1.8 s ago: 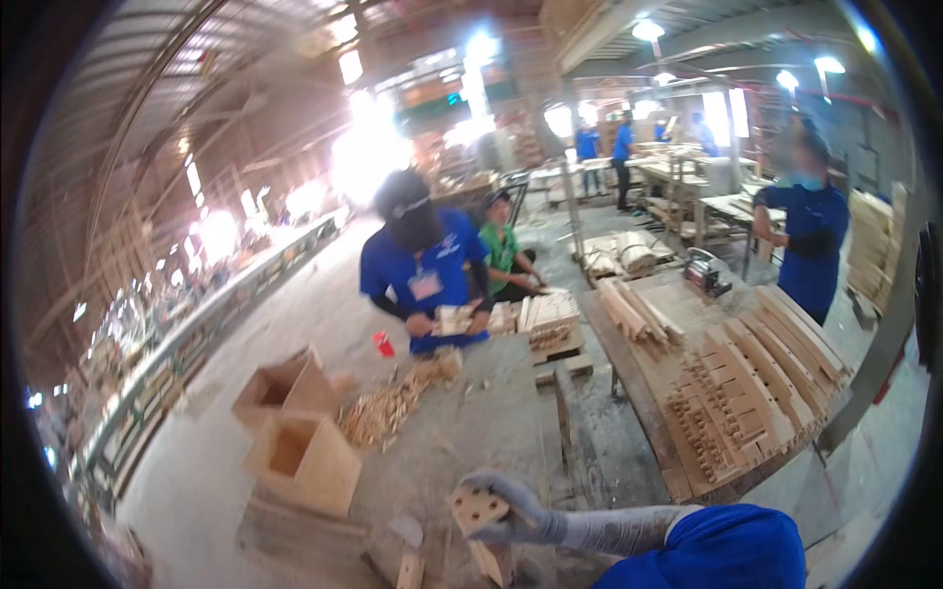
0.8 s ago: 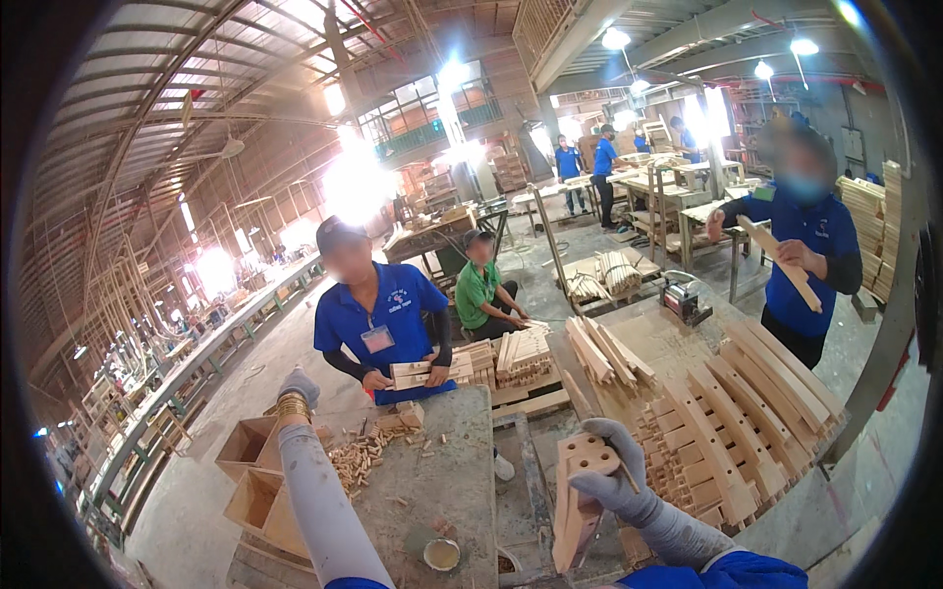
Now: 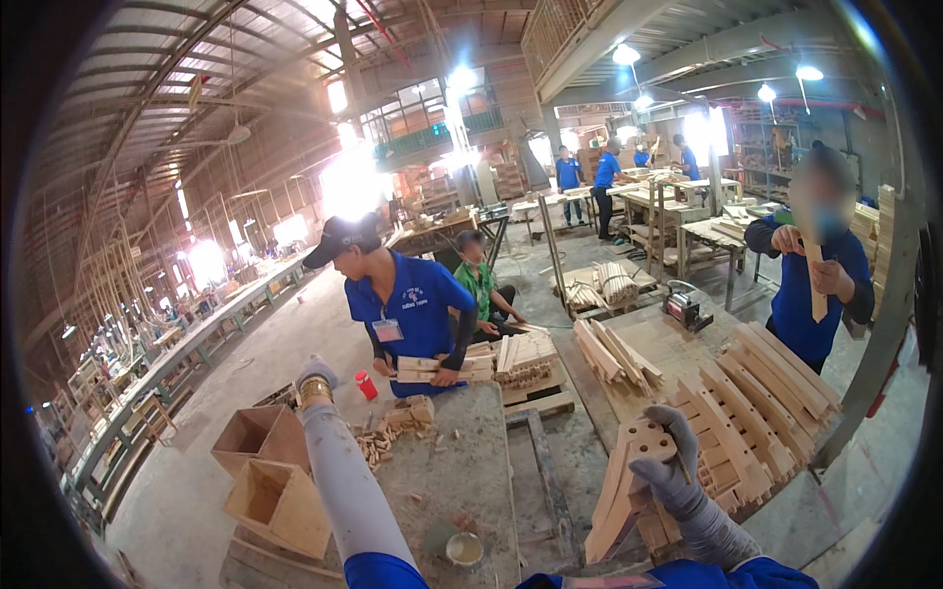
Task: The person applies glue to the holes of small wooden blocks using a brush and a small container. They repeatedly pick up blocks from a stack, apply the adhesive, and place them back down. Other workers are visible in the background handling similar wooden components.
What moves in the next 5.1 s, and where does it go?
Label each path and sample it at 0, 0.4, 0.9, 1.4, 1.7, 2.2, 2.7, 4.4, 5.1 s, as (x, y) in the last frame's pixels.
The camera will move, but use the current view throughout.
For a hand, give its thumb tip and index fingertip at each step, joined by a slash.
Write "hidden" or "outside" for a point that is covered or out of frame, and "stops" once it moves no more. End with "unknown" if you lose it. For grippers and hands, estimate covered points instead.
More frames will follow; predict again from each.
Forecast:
pair of curved wooden rails with drilled ends: (626, 483) (616, 503) (607, 505) (616, 504) (623, 506) (629, 504) (604, 505) outside outside
thin wooden glue brush: (681, 464) (678, 471) (674, 481) (670, 490) (677, 492) (681, 489) (651, 489) (477, 531) (451, 549)
left hand: (327, 370)/(313, 356) (347, 372)/(331, 361) (324, 381)/(307, 366) (321, 388)/(300, 364) (323, 389)/(302, 362) (336, 385)/(314, 360) (402, 407)/(414, 389) outside/(457, 583) outside/(460, 583)
right hand: (628, 463)/(652, 409) (648, 463)/(664, 411) (624, 480)/(642, 427) (612, 495)/(638, 434) (619, 496)/(644, 435) (625, 497)/(651, 438) (586, 509)/(611, 438) (466, 556)/(460, 554) (454, 576)/(449, 573)

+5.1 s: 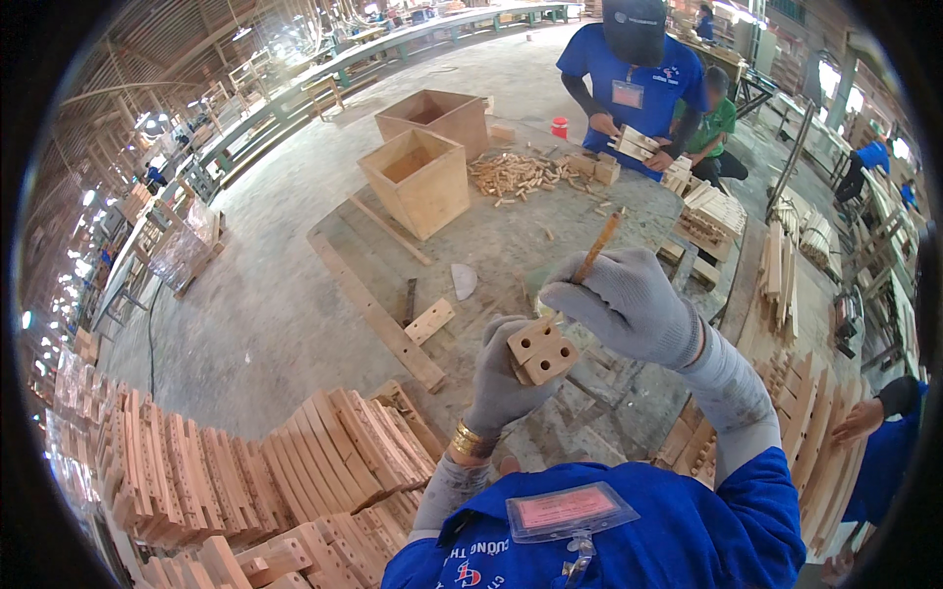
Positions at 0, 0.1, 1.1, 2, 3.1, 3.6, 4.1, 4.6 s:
pair of curved wooden rails with drilled ends: (542, 352) (539, 350) (480, 326) (510, 323) (529, 317) (489, 304) (486, 316) (489, 308)
thin wooden glue brush: (584, 268) (588, 266) (566, 284) (612, 226) (562, 226) (571, 278) (562, 290) (608, 239)
left hand: (561, 374)/(540, 326) (560, 373)/(537, 325) (520, 351)/(479, 309) (537, 340)/(505, 297) (546, 341)/(525, 295) (524, 323)/(489, 282) stops
right hand: (561, 298)/(558, 293) (561, 296)/(561, 291) (559, 290)/(568, 294) (619, 217)/(606, 229) (530, 257)/(532, 257) (568, 276)/(572, 277) (555, 294)/(560, 294) (610, 229)/(598, 242)

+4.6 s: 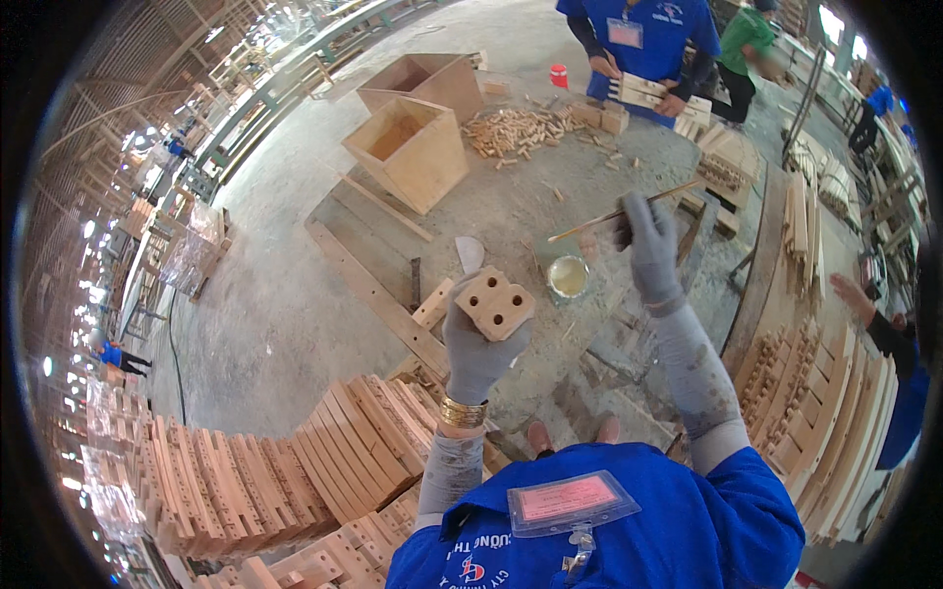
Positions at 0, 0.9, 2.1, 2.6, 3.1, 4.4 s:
pair of curved wooden rails with drilled ends: (492, 303) (503, 296) (490, 303) (490, 301) (500, 297) (512, 219)
thin wooden glue brush: (625, 211) (564, 224) (567, 259) (594, 252) (588, 217) (688, 241)
left hand: (530, 321)/(488, 279) (533, 311)/(493, 271) (526, 321)/(485, 277) (528, 320)/(488, 277) (532, 314)/(495, 274) (448, 173)/(448, 159)
right hand: (627, 200)/(613, 214) (522, 266)/(527, 251) (559, 264)/(568, 266) (597, 239)/(591, 253) (555, 225)/(552, 232) (674, 267)/(681, 241)

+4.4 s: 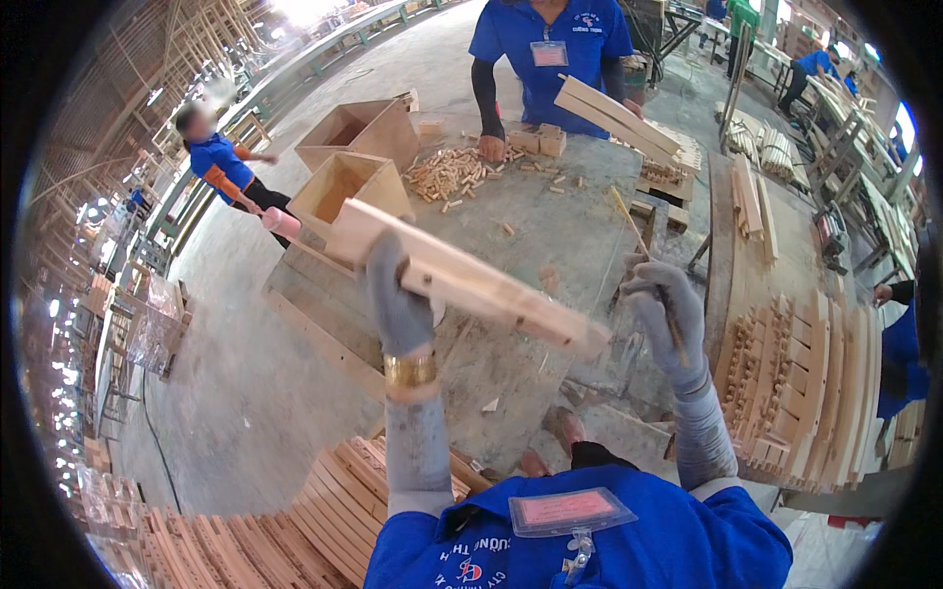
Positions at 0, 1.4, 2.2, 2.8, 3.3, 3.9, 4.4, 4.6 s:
pair of curved wooden rails with drilled ends: (469, 280) (550, 215) stops
thin wooden glue brush: (648, 265) hidden hidden hidden (272, 414) (341, 312) (453, 247) (452, 278)
curved wooden rail with drilled ends: hidden (373, 481) (361, 481) (349, 485) (307, 460) (332, 370) (454, 329) (444, 322)
curved wooden rail with drilled ends: hidden (365, 495) (365, 495) (365, 495) (366, 495) (291, 447) (425, 308) (409, 310)
left hand: (395, 240)/(393, 222) (371, 489)/(360, 500) (383, 496)/(372, 505) (375, 506)/(365, 513) (370, 495)/(363, 506) (258, 455)/(261, 428) (456, 331)/(414, 311) (450, 322)/(404, 290)
right hand: (638, 294)/(641, 267) (408, 384)/(394, 375) (333, 453)/(330, 440) (311, 461)/(311, 449) (277, 441)/(269, 423) (305, 331)/(306, 288) (423, 285)/(424, 254) (428, 306)/(423, 272)

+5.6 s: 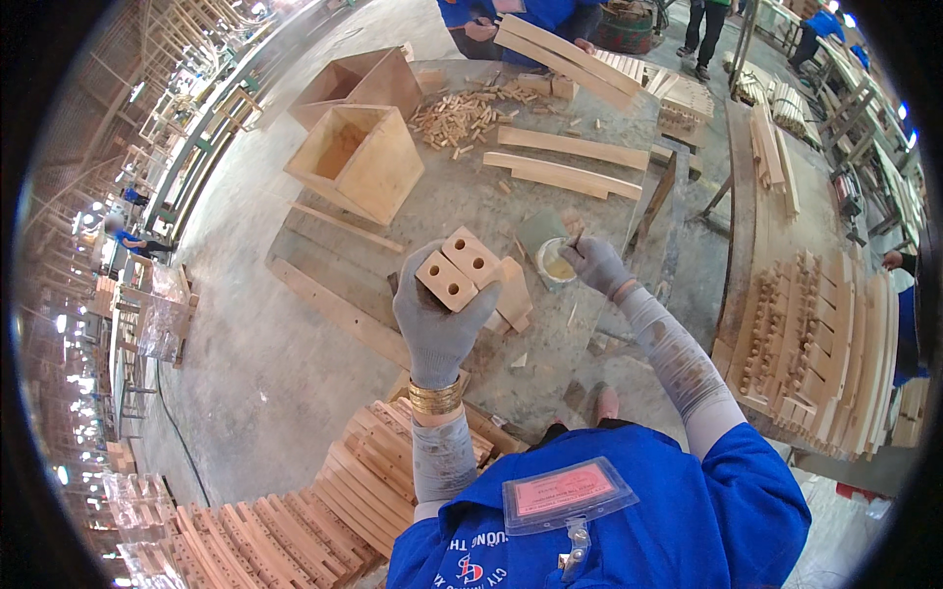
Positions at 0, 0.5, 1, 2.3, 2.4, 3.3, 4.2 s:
thin wooden glue brush: (572, 246) (588, 252) (624, 181) (585, 117) (586, 175) (583, 228) (558, 143)
curved wooden rail with drilled ends: (474, 259) (486, 267) (497, 260) (495, 258) (505, 250) (495, 250) (515, 243)
curved wooden rail with drilled ends: (446, 281) (456, 290) (468, 283) (471, 282) (477, 273) (468, 276) (490, 267)
left hand: (494, 285)/(451, 249) (506, 291)/(460, 257) (517, 286)/(471, 252) (525, 278)/(474, 251) (526, 278)/(479, 247) (521, 277)/(474, 245) (539, 272)/(494, 243)
right hand: (561, 251)/(569, 252) (576, 254)/(572, 258) (638, 166)/(620, 183) (559, 125)/(563, 142) (568, 180)/(575, 186) (572, 230)/(573, 235) (512, 185)/(539, 180)

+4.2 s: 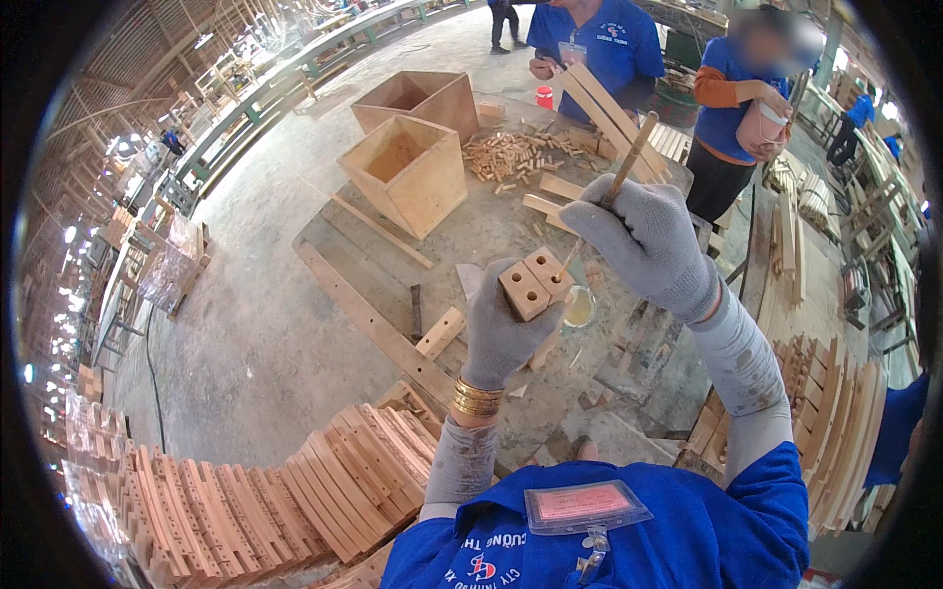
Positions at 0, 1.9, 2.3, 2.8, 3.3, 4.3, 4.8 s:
thin wooden glue brush: (610, 194) (581, 288) (583, 285) (658, 196) (591, 200) (715, 307) (676, 282)
curved wooden rail with drilled ends: (550, 274) (538, 273) (537, 273) (551, 269) (558, 268) (510, 301) (564, 301)
curved wooden rail with drilled ends: (523, 290) (512, 290) (509, 288) (525, 284) (531, 282) (471, 264) (545, 260)
left hand: (564, 303)/(531, 269) (551, 305)/(523, 265) (548, 303)/(516, 262) (561, 297)/(533, 261) (569, 297)/(539, 261) (345, 265)/(354, 249) (488, 339)/(475, 312)
right hand: (569, 219)/(588, 221) (572, 294)/(582, 298) (572, 292)/(580, 296) (658, 174)/(642, 184) (552, 232)/(567, 228) (683, 344)/(704, 292) (628, 349)/(666, 250)

